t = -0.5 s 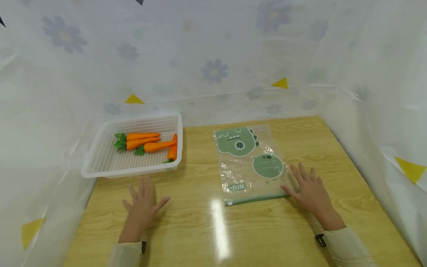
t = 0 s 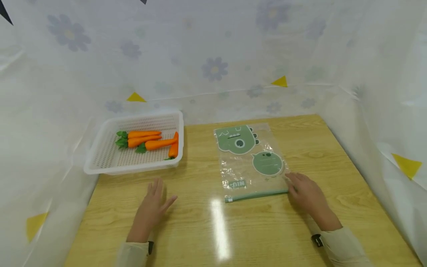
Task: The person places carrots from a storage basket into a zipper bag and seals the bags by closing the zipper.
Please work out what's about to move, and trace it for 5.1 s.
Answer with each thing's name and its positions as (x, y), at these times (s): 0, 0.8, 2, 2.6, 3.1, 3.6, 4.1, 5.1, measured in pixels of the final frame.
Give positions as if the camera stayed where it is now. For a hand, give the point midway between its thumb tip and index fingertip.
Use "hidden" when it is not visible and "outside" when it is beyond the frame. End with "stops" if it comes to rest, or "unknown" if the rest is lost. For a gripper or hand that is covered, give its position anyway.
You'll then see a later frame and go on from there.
clear zipper bag with green dinosaur print: (251, 160) (251, 159) (246, 161) (246, 160) (247, 158) (249, 159) (255, 159) (260, 170)
left hand: (170, 188) (216, 192) (233, 191) (226, 180) (216, 169) (230, 178) (224, 180) (226, 181)
right hand: (290, 180) (284, 187) (255, 192) (249, 184) (251, 176) (254, 167) (265, 161) (262, 160)

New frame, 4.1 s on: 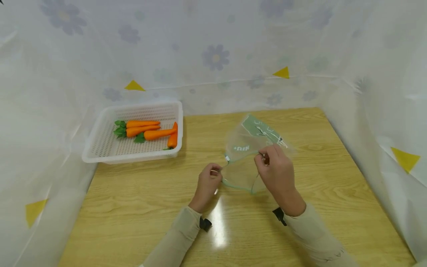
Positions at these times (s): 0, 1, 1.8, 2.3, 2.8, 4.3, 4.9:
clear zipper bag with green dinosaur print: (254, 152) (259, 163) (262, 164) stops
left hand: (223, 172) (224, 173) (218, 165) (176, 144) (172, 138) (174, 142) (171, 135)
right hand: (264, 154) (261, 152) (254, 148) stops

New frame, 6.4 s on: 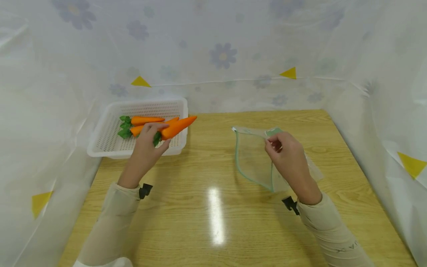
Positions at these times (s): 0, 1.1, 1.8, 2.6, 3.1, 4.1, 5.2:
orange carrot with green leaves: (177, 128) (224, 150) (234, 143) (240, 140) (242, 138) (267, 154) (269, 154)
left hand: (172, 134) (216, 155) (230, 147) (237, 142) (240, 139) (230, 136) (169, 126)
right hand: (270, 143) (271, 144) (267, 146) (265, 144) (267, 140) (275, 132) (278, 132)

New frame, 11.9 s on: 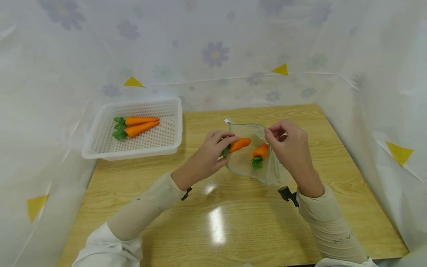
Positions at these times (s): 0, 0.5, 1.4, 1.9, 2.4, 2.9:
orange carrot with green leaves: (262, 152) (261, 151) (266, 153) (269, 153) stops
orange carrot with green leaves: (238, 145) (241, 146) (257, 149) stops
left hand: (237, 147) (240, 149) (238, 147) (219, 142) (190, 134) (160, 129)
right hand: (269, 132) (268, 132) (269, 131) (275, 128) (281, 126) (283, 124)

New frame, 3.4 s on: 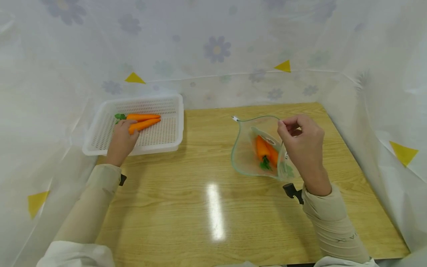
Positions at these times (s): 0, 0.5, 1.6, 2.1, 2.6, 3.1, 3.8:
orange carrot with green leaves: hidden (141, 125) (143, 125) (144, 126) (145, 127) (147, 126) (147, 119)

